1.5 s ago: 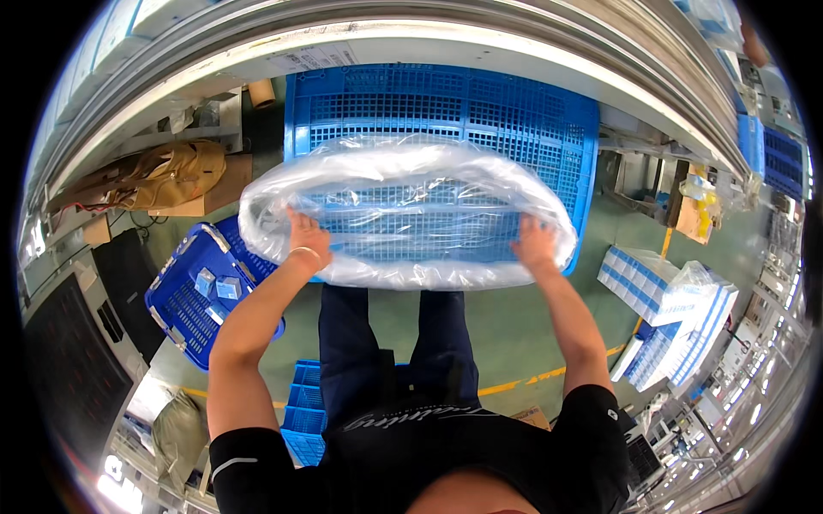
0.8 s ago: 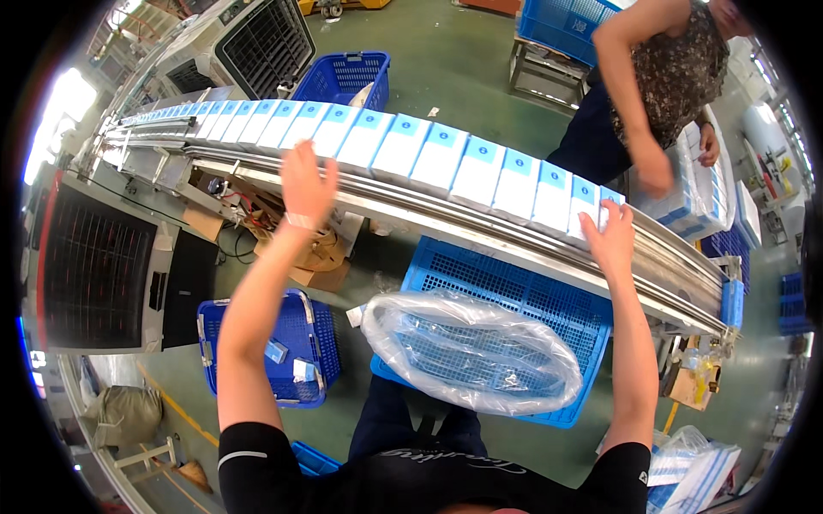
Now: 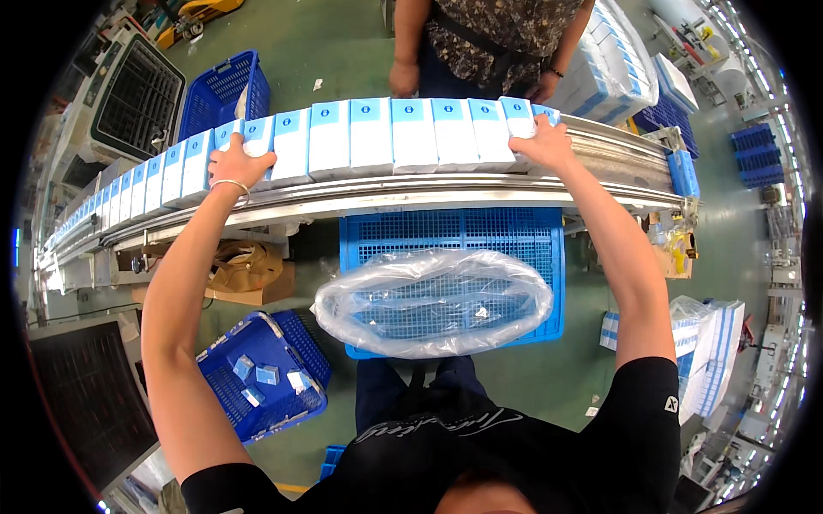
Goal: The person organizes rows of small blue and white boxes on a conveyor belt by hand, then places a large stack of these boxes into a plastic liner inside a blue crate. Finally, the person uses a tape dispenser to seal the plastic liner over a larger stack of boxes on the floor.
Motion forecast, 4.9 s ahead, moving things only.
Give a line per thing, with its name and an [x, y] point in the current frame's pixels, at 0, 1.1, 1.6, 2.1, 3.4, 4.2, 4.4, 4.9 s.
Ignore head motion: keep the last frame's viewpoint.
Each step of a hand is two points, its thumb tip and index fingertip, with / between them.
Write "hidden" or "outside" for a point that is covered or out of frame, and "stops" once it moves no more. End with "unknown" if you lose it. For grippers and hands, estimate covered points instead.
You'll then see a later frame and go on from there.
clear plastic liner bag: [435, 303] [435, 303] [440, 313] [463, 315] [456, 296] [455, 295] [452, 293] [456, 299]
row of blue and white boxes: [390, 134] [454, 329] [463, 320] stops
left hand: [271, 160]/[238, 137] [387, 341]/[364, 321] [543, 320]/[552, 301] [521, 319]/[517, 297] [381, 238]/[375, 226] [387, 282]/[379, 275] [293, 233]/[277, 214] [161, 186]/[151, 185]
right hand: [511, 146]/[538, 122] [524, 324]/[536, 302] [548, 306]/[544, 308] [581, 313]/[588, 311] [428, 316]/[426, 294] [526, 290]/[533, 280] [495, 285]/[496, 276] [406, 140]/[408, 139]

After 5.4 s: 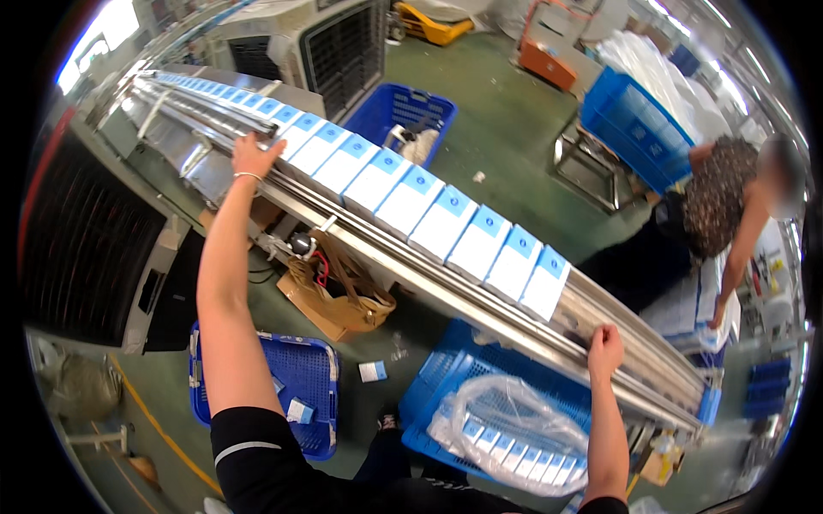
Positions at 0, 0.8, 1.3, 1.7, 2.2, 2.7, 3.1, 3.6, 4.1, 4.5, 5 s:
clear plastic liner bag: [512, 434] [512, 434] [512, 434] [512, 434] [512, 434] [512, 434] [512, 434] [512, 434] [512, 434] [514, 444] [539, 443]
row of blue and white boxes: [406, 200] [576, 300] [609, 323] [614, 328] [642, 338] [551, 428] [533, 428] [553, 433] [544, 432] [547, 433] [535, 431]
left hand: [284, 145]/[258, 136] [466, 255]/[433, 217] [544, 277]/[516, 226] [552, 293]/[539, 245] [565, 291]/[557, 242] [486, 421]/[481, 395] [473, 373]/[461, 357] [504, 382]/[513, 366] [581, 447]/[585, 431] [579, 457]/[589, 431] [572, 456]/[583, 439]
right hand: [601, 327]/[599, 330] [644, 346]/[651, 337] [656, 364]/[667, 353] [653, 365]/[664, 354] [672, 379]/[687, 370] [588, 446]/[605, 436] [571, 453]/[591, 442] [574, 454]/[587, 443] [580, 451]/[581, 446] [566, 453]/[562, 456] [591, 438]/[592, 438]

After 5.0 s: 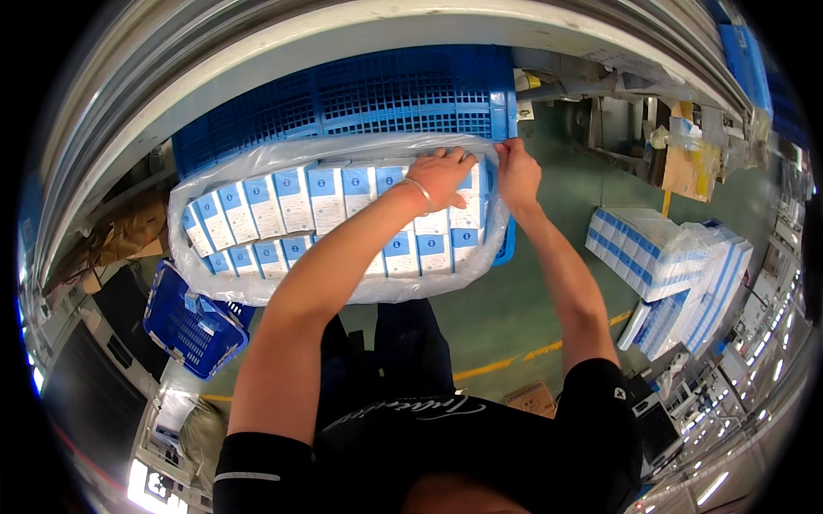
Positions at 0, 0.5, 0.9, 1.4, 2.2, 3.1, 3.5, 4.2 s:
clear plastic liner bag: [341, 221] [332, 214] [313, 226] [307, 232] [294, 248] [283, 253] stops
row of blue and white boxes: [337, 197] [303, 189] [310, 198] [321, 196] stops
row of blue and white boxes: hidden hidden hidden hidden hidden hidden [111, 88] [152, 36]
left hand: [460, 203]/[472, 159] [177, 223]/[154, 227] [196, 240]/[215, 250] [167, 275]/[170, 270] [162, 275]/[154, 272] unknown
right hand: [499, 149]/[505, 146] [337, 236]/[326, 211] [209, 254]/[196, 225] [339, 231]/[335, 208] [521, 228]/[538, 209] unknown

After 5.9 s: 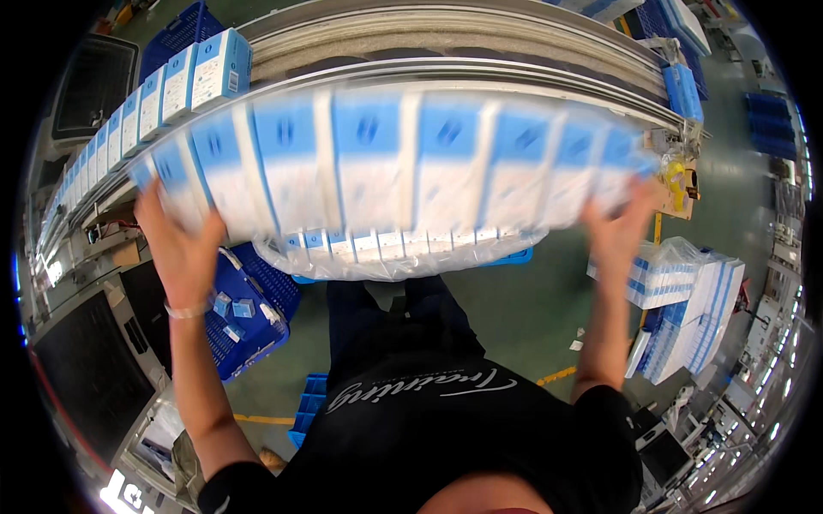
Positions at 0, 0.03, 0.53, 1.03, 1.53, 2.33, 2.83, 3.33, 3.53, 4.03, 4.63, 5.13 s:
clear plastic liner bag: [401, 254] [401, 254] [401, 254] [405, 228] [397, 236] [404, 220] [388, 217] [402, 218] [402, 218] [402, 218] [402, 218] [409, 226]
row of blue and white boxes: [405, 161] [393, 194] [412, 243] [406, 239] [406, 247] stops
row of blue and white boxes: [122, 128] [122, 128] [122, 128] [122, 128] [122, 128] [122, 128] [122, 128] [346, 30] [356, 31] [375, 1] [410, 207] [415, 206]
left hand: [216, 207]/[163, 171] [229, 233]/[182, 196] [279, 248]/[253, 237] [286, 226]/[269, 205] [326, 215]/[319, 206] [319, 157]/[318, 168] [272, 163]/[272, 163] [204, 87]/[178, 76] [220, 83]/[187, 68] [232, 55]/[187, 43] [280, 193]/[266, 188] [280, 186]/[270, 179]
right hand: [582, 194]/[620, 167] [553, 210]/[589, 180] [523, 248]/[532, 228] [533, 245]/[559, 218] [464, 215]/[465, 204] [319, 241]/[316, 220] [529, 111]/[533, 104] [499, 24]/[527, 11] [495, 33]/[530, 12] [594, 43]/[618, 32] [511, 200]/[529, 175] [530, 163]/[529, 194]

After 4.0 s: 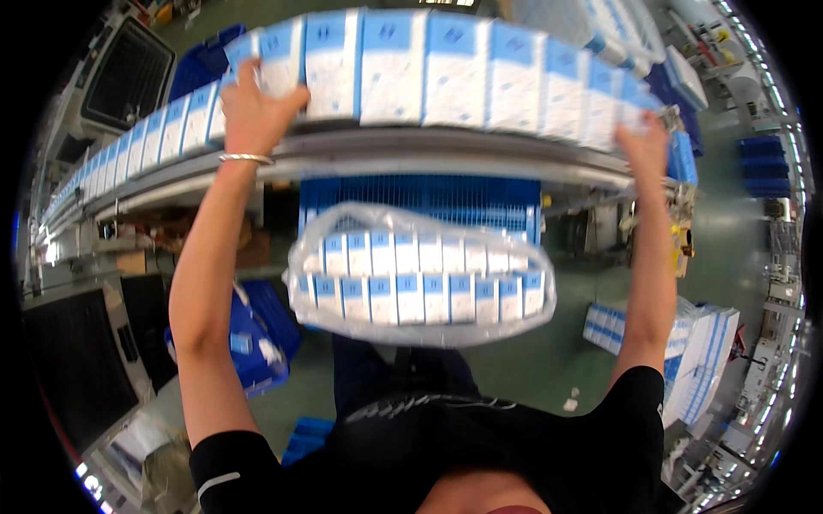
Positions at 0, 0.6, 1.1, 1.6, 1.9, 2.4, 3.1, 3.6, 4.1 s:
row of blue and white boxes: [431, 71] [428, 264] [431, 266] [425, 266] [424, 265] [417, 263] stops
row of blue and white boxes: [118, 157] [118, 157] [118, 157] [118, 157] [118, 157] [118, 157] [118, 157] [369, 88] [404, 92]
left hand: [296, 94]/[251, 67] [306, 236]/[291, 228] [305, 228]/[295, 220] [533, 262]/[531, 233] [526, 271]/[524, 239] [403, 275]/[391, 251] [293, 311]/[283, 305] [242, 95]/[214, 91] [264, 112]/[240, 96]
right hand: [608, 126]/[628, 112] [521, 264]/[538, 241] [539, 230]/[536, 258] [548, 234]/[530, 263] [530, 257]/[533, 256] [543, 305]/[547, 299] [315, 293]/[306, 266] [523, 93]/[545, 77] [543, 120]/[567, 98]

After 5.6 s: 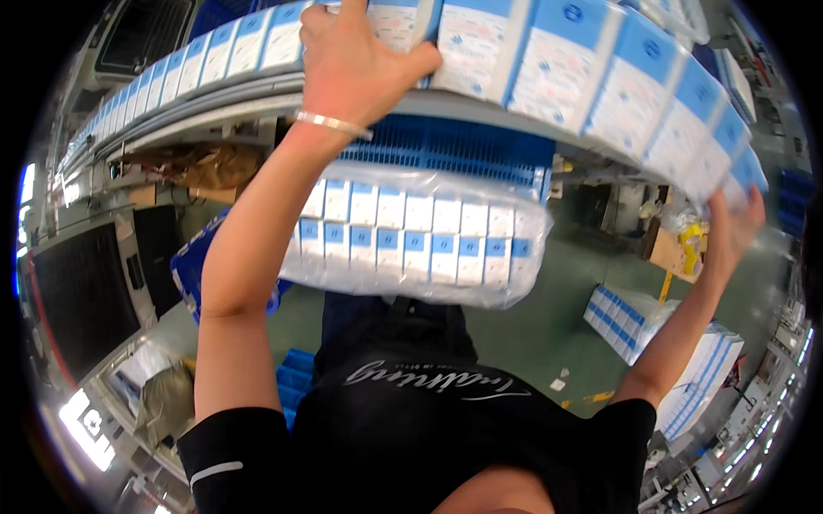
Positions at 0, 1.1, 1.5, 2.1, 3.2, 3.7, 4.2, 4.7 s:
clear plastic liner bag: [411, 235] [411, 235] [411, 235] [391, 244] [386, 253] [406, 252] [404, 241] [404, 241]
row of blue and white boxes: [559, 62] [382, 269] [380, 263] stops
single blue and white box: [285, 36] [285, 36] [585, 221] [515, 266] [528, 271] stops
row of blue and white boxes: [161, 84] [161, 84] [161, 84] [161, 84] [161, 84] [161, 84] [466, 34] [511, 41]
left hand: [417, 62]/outside [274, 243]/[259, 209] [500, 265]/[503, 231] [510, 286]/[512, 236] [259, 216]/[255, 205] [301, 199]/[298, 183] [294, 56]/[265, 45] [368, 48]/[324, 19]
right hand: [713, 184]/[748, 183] [480, 46]/[516, 25] [568, 235]/[600, 202] [523, 254]/[513, 259] [309, 243]/[308, 224] [282, 263]/[282, 236] [621, 86]/[633, 79] [606, 88]/[630, 78]

